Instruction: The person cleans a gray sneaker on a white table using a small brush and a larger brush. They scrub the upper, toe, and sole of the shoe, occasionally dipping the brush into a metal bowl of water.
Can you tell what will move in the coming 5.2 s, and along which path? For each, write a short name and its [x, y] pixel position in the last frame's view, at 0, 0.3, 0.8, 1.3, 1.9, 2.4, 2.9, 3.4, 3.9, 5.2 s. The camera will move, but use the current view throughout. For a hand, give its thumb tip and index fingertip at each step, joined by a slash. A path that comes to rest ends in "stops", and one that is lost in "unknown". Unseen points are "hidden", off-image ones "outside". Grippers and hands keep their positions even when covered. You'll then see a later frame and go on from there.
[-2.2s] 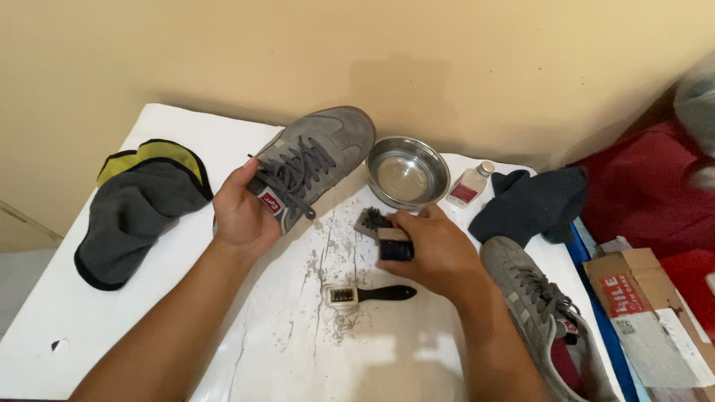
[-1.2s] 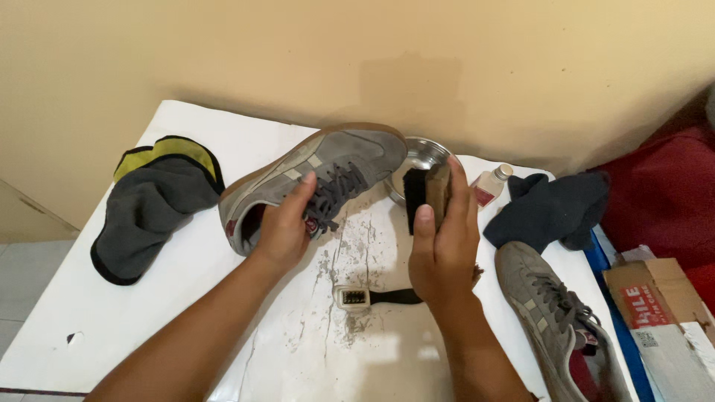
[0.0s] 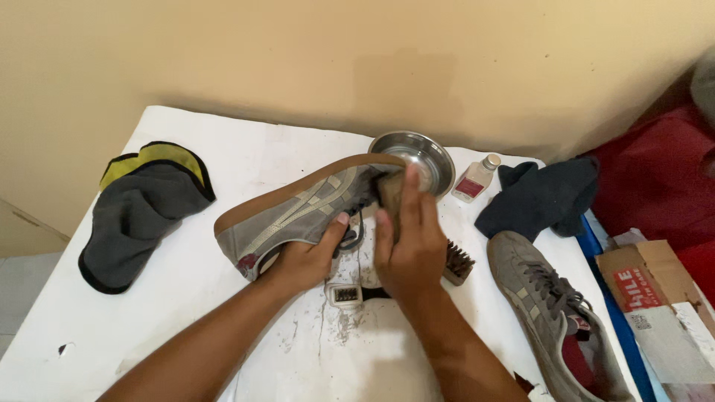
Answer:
gray sneaker: [304, 212] [303, 209] [303, 204] [306, 204] [302, 199] [294, 202] [293, 196] [293, 197] [290, 192] [289, 189]
large wooden brush with black bristles: [390, 194] [368, 198] [369, 184] [390, 170] [357, 182] [389, 178] [390, 178] [379, 185] [363, 184] [378, 170]
left hand: [353, 203]/[351, 195] [350, 207]/[352, 198] [337, 211]/[339, 203] [336, 221]/[336, 207] [333, 194]/[339, 180] [336, 202]/[334, 197] [332, 188]/[334, 182] [330, 195]/[330, 192] [335, 188]/[332, 188] [330, 193]/[326, 204]
right hand: [383, 208]/[413, 162] [356, 220]/[375, 174] [363, 206]/[384, 162] [385, 184]/[410, 139] [366, 194]/[361, 156] [394, 195]/[403, 155] [393, 196]/[405, 156] [385, 201]/[393, 163] [376, 198]/[370, 165] [388, 185]/[396, 152]

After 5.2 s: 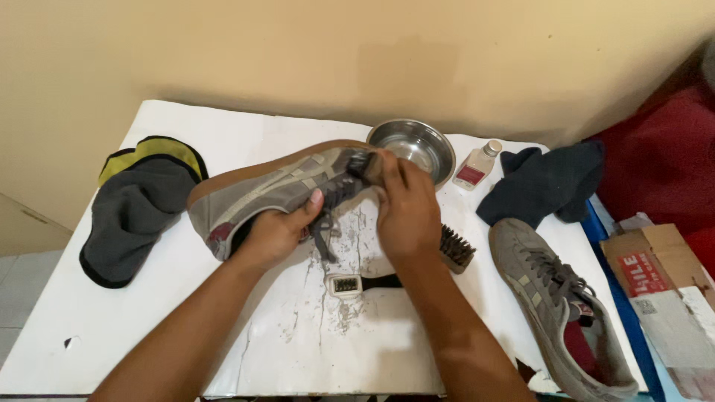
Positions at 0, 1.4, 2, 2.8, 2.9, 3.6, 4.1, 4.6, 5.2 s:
gray sneaker: [281, 190] [282, 187] [275, 197] [291, 181] [274, 186] [272, 182] [295, 188] [290, 238] [286, 210]
large wooden brush with black bristles: [369, 168] [358, 165] [378, 179] [345, 183] [375, 170] [377, 166] [422, 187] [381, 217] [386, 214]
left hand: [322, 193]/[319, 204] [328, 192]/[324, 198] [321, 191]/[314, 209] [331, 187]/[328, 188] [314, 185]/[312, 198] [304, 182]/[306, 172] [279, 170]/[291, 182] [307, 186]/[269, 209] [237, 159]/[210, 163]
right hand: [379, 182]/[386, 150] [362, 185]/[376, 145] [381, 194]/[392, 160] [346, 199]/[359, 160] [374, 185]/[387, 155] [382, 183]/[395, 146] [433, 188]/[441, 163] [384, 199]/[380, 181] [396, 197]/[388, 189]

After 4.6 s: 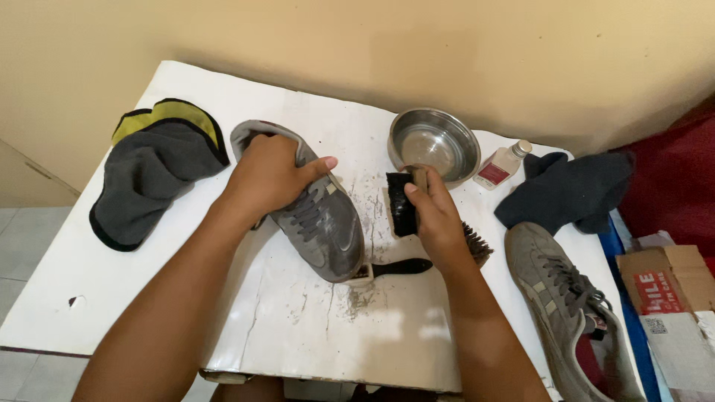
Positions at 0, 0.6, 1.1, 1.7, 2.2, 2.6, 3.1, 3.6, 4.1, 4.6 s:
gray sneaker: [311, 212] [309, 183] [327, 171] [338, 129] [332, 122] [334, 123] [335, 114] [337, 109] [327, 105] [326, 107]
large wooden brush with black bristles: [406, 201] [409, 199] [379, 203] [428, 182] [409, 196] [386, 197] [391, 198] [417, 184] [341, 254] [340, 247]
left hand: [334, 160]/[292, 179] [265, 123]/[236, 124] [311, 136]/[311, 173] [331, 150]/[344, 141] [320, 133]/[355, 127] [326, 129]/[356, 124] [361, 153]/[363, 130] [369, 151]/[360, 129] [345, 148]/[355, 140] [354, 142]/[346, 131]
right hand: [412, 182]/[410, 163] [422, 182]/[414, 173] [392, 174]/[373, 170] [430, 180]/[435, 150] [423, 190]/[432, 149] [381, 215]/[395, 160] [378, 221]/[413, 153] [403, 205]/[441, 152] [320, 304]/[350, 205] [316, 293]/[353, 199]

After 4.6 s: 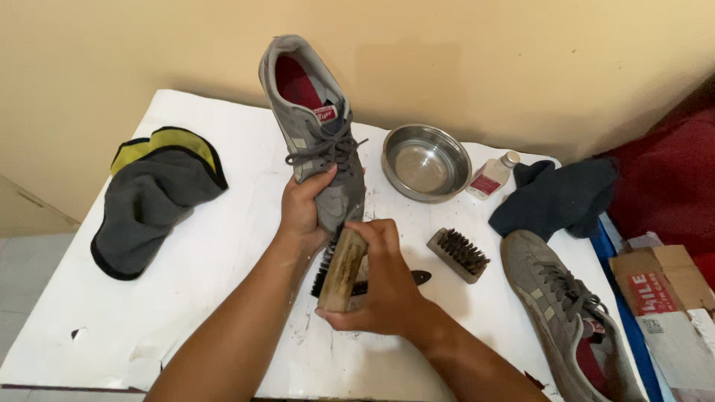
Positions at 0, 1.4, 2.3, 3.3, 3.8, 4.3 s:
gray sneaker: [320, 134] [325, 138] [335, 135] [337, 135] [340, 139] [342, 137]
large wooden brush with black bristles: [340, 268] [365, 232] [384, 218] [384, 215] [387, 208] [380, 212]
left hand: [348, 165]/[340, 155] [353, 164]/[345, 153] [358, 178]/[346, 159] [351, 179]/[346, 162] [356, 178]/[347, 164] [358, 178]/[351, 161]
right hand: [318, 315]/[350, 221] [338, 266]/[381, 195] [353, 255]/[408, 175] [359, 245]/[406, 172] [363, 234]/[411, 166] [354, 243]/[399, 174]

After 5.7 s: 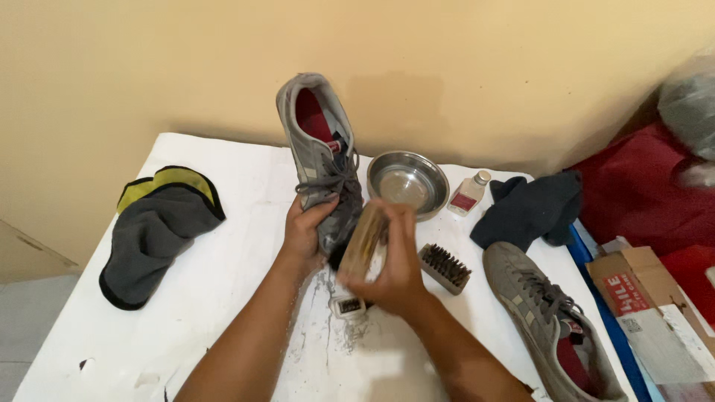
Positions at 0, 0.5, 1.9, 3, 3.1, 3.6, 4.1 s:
gray sneaker: [324, 162] [327, 165] [333, 189] [324, 178] stops
large wooden brush with black bristles: [359, 245] [405, 224] [361, 278] [417, 222] [442, 179] [406, 189] [429, 160]
left hand: [337, 198]/[331, 187] [328, 193]/[330, 179] [298, 204]/[326, 203] [297, 183]/[346, 183] [293, 184]/[343, 184] [292, 177]/[344, 181] [299, 178]/[345, 180]
right hand: [335, 275]/[372, 197] [419, 264]/[412, 186] [356, 327]/[363, 228] [408, 265]/[430, 177] [432, 200]/[474, 147] [393, 181]/[415, 183] [423, 149]/[435, 147]

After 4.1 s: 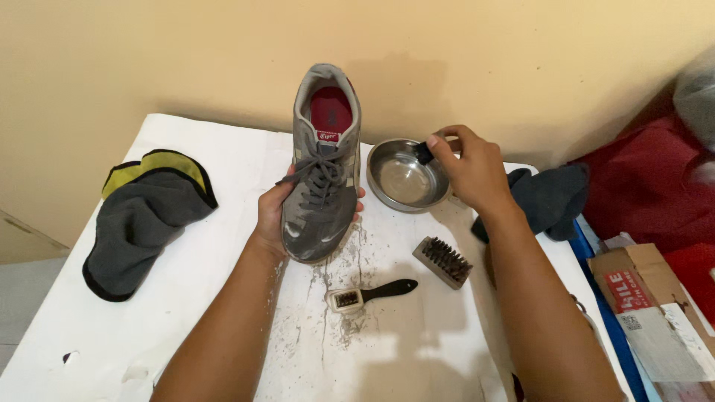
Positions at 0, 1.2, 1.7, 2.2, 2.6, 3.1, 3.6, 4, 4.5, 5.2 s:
gray sneaker: [323, 166] [314, 144] [359, 164] [351, 173] [352, 176] [347, 173] [298, 152] [267, 156] [258, 209] [254, 234]
large wooden brush with black bristles: [431, 150] [474, 169] [482, 215] [381, 238] [343, 280] [334, 265] [397, 209] [427, 193] [404, 197] [407, 199]
left hand: [295, 167]/[343, 169] [336, 174]/[306, 137] [355, 200]/[330, 161] [341, 190]/[337, 186] [340, 196]/[342, 191] [329, 192]/[336, 188] [324, 187]/[302, 148] [312, 184]/[287, 150] [293, 210]/[276, 205] [240, 283]/[203, 254]
right hand: [426, 137]/[438, 136] [521, 181]/[465, 136] [542, 267]/[481, 161] [374, 286]/[397, 185] [338, 334]/[327, 237] [326, 317]/[324, 217] [404, 259]/[412, 162] [474, 202]/[446, 162] [441, 222]/[414, 179] [425, 199]/[420, 171]

